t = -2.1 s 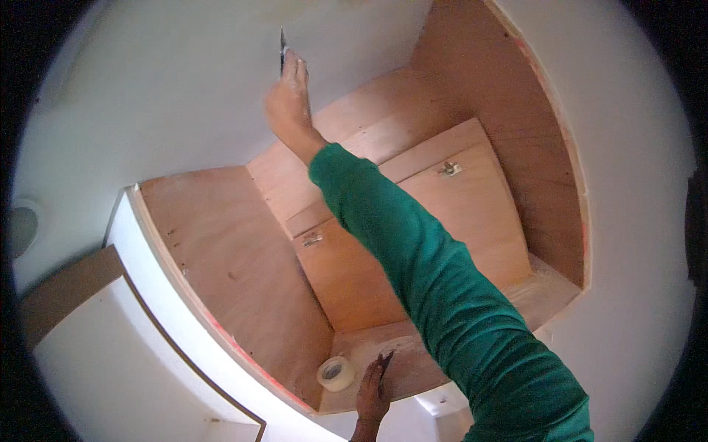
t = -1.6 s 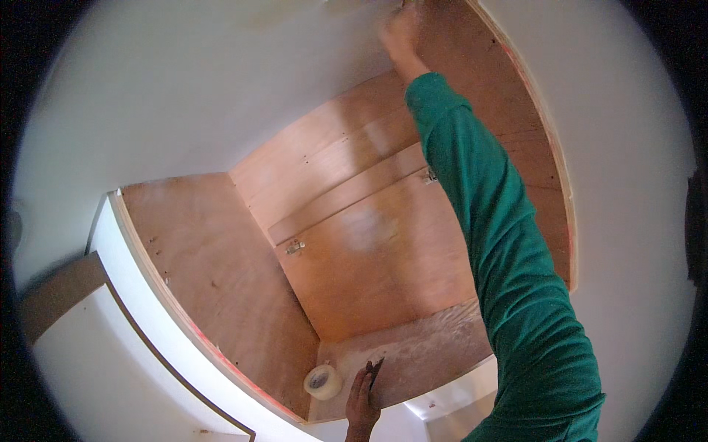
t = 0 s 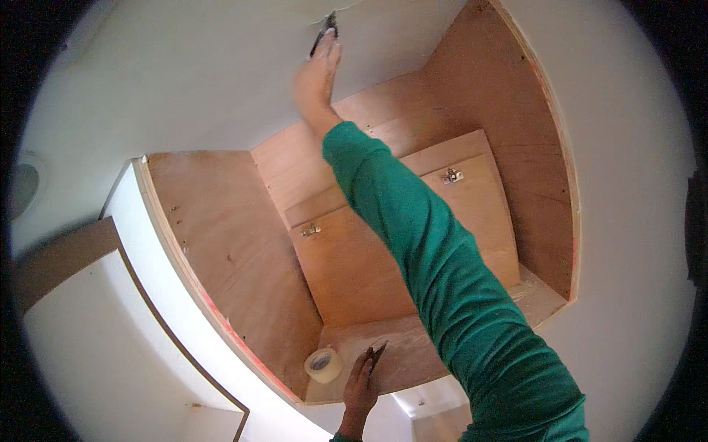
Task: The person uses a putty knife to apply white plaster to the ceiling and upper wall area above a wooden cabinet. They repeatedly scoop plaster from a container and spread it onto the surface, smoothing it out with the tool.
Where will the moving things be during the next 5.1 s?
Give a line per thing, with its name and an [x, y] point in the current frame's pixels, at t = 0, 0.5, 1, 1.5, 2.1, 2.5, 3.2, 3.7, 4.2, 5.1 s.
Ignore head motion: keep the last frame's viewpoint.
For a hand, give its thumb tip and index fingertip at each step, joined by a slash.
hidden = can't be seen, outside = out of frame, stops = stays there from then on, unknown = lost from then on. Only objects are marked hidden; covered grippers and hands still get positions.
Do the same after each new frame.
dark metal putty scraper blade: [324, 33] [360, 281] [416, 298] [460, 28] [421, 3] [449, 8] [289, 39] [467, 1] [332, 17] [353, 289]
wide steel scraper blade with white plaster: [376, 357] [340, 319] [377, 310] [350, 371] [359, 367] [362, 364] [368, 360] [364, 363] [364, 365] [312, 319]
left hand: [373, 373]/[370, 358] [325, 331]/[332, 320] [365, 334]/[359, 319] [354, 377]/[353, 362] [363, 379]/[355, 365] [362, 380]/[356, 364] [366, 379]/[363, 362] [365, 378]/[360, 363] [364, 380]/[360, 365] [297, 330]/[305, 317]
right hand: [304, 58]/[320, 32] [378, 291]/[351, 262] [432, 290]/[413, 284] [455, 44]/[455, 36] outside [420, 19]/[448, 3] [272, 68]/[294, 38] [445, 11]/outside [322, 43]/[335, 13] [383, 302]/[360, 292]

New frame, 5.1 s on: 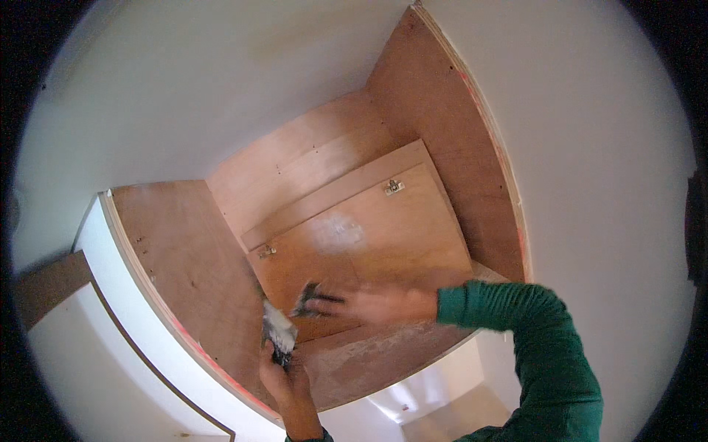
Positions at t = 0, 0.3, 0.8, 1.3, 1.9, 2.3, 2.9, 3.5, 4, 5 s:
dark metal putty scraper blade: [311, 301] [385, 58] [333, 26] [215, 96] [337, 151] [359, 30] [258, 99] [354, 18] [208, 104] [397, 30]
wide steel scraper blade with white plaster: [279, 334] [308, 370] [301, 392] [271, 367] [260, 363] outside outside outside outside [315, 430]
left hand: [266, 345]/[272, 333] [299, 379]/[295, 372] [294, 405]/[290, 397] [257, 381]/[260, 368] [248, 376]/[249, 364] outside outside outside outside [307, 437]/[305, 422]
right hand: [340, 309]/[318, 302] [373, 73]/[380, 60] [317, 32]/[338, 15] [217, 128]/[226, 94] [338, 163]/[332, 148] [351, 37]/[366, 25] [238, 115]/[249, 95] [330, 45]/[347, 19] [203, 137]/[218, 101] [386, 37]/[399, 29]

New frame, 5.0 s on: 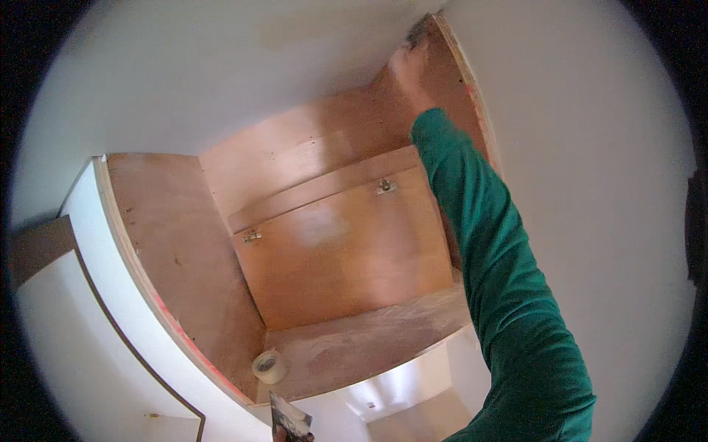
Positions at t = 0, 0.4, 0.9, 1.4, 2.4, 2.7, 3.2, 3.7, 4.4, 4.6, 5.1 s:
dark metal putty scraper blade: [416, 34] [340, 27] [226, 100] [328, 391] [366, 415] [380, 332] hidden hidden hidden hidden hidden
wide steel scraper blade with white plaster: [290, 419] outside outside [312, 405] outside outside outside outside hidden hidden hidden
left hand: [282, 425]/[280, 411] outside outside [301, 416]/[301, 400] outside outside outside outside unknown
right hand: [404, 39]/[418, 34] [321, 32]/[337, 17] [220, 129]/[233, 100] [360, 399]/[323, 397] [386, 420]/[358, 413] [380, 346]/[375, 329] [375, 352]/[369, 341] [375, 436]/[367, 428] outside outside unknown

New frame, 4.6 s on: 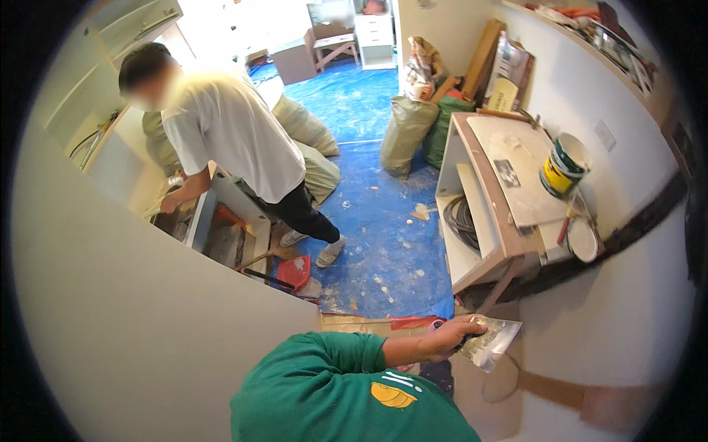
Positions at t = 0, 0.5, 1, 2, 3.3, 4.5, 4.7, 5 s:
dark metal putty scraper blade: hidden [497, 268] [525, 152] [529, 160] [541, 153] [398, 431] [397, 439] [430, 423]
wide steel scraper blade with white plaster: [489, 341] [413, 229] [361, 209] [335, 185] [527, 153] [432, 408] [452, 425] [464, 427]
left hand: [484, 326]/[491, 326] [400, 222]/[406, 215] [348, 204]/[355, 202] [325, 180]/[332, 178] [518, 144]/[523, 149] [453, 394]/[444, 410] [472, 411]/[464, 429] [481, 394]/[485, 420]
right hand: [488, 394]/[490, 389] [504, 272]/[501, 264] [534, 158]/[529, 152] [536, 166]/[532, 159] [530, 158]/[549, 149] [379, 410]/[411, 434] [365, 422]/outside [414, 436]/[435, 433]

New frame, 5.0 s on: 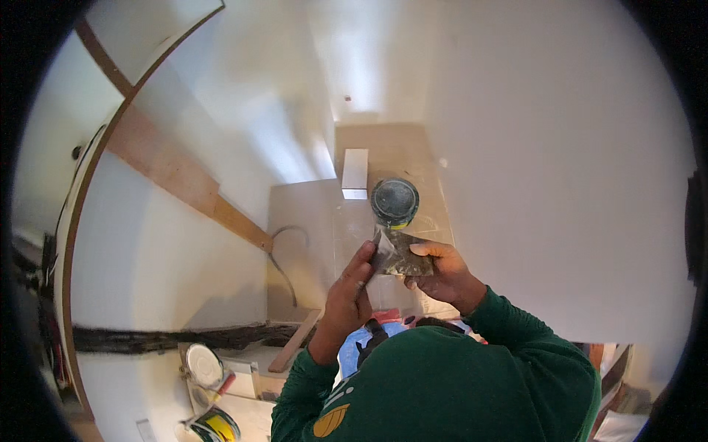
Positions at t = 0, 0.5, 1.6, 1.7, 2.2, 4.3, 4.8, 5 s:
dark metal putty scraper blade: [405, 254] [377, 217] hidden hidden hidden [432, 136] [453, 39] outside
wide steel scraper blade with white plaster: [379, 250] [355, 224] [309, 103] [307, 84] [306, 34] outside outside outside
left hand: [359, 278]/[364, 256] [338, 226]/[349, 218] [295, 103]/[302, 98] [295, 84]/[304, 82] [293, 37]/[301, 34] outside outside outside
right hand: [420, 243]/[398, 242] [399, 232]/[384, 204] [407, 166]/[409, 152] [394, 163]/[395, 149] [405, 157]/[405, 147] [434, 140]/[436, 136] [453, 43]/[452, 40] outside

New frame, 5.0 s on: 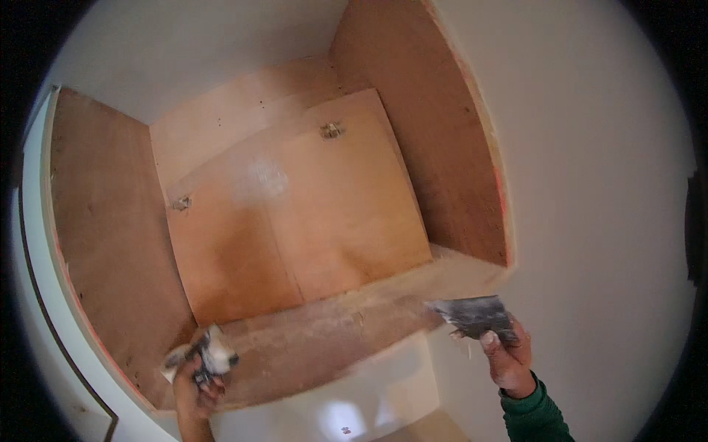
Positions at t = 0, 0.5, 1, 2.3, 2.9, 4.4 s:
dark metal putty scraper blade: [476, 317] [397, 270] [409, 271] [242, 146] outside [262, 1]
wide steel scraper blade with white plaster: [207, 358] [215, 349] [218, 352] [209, 336] [217, 338] [221, 331]
left hand: [194, 356]/[204, 355] [194, 350]/[216, 337] [200, 353]/[209, 345] [202, 340]/[203, 332] [214, 342]/[204, 326] [216, 338]/[210, 331]
right hand: [485, 332]/[472, 313] [404, 282]/[399, 268] [413, 280]/[412, 271] [258, 134]/[246, 134] [335, 4]/[342, 2] [251, 4]/outside

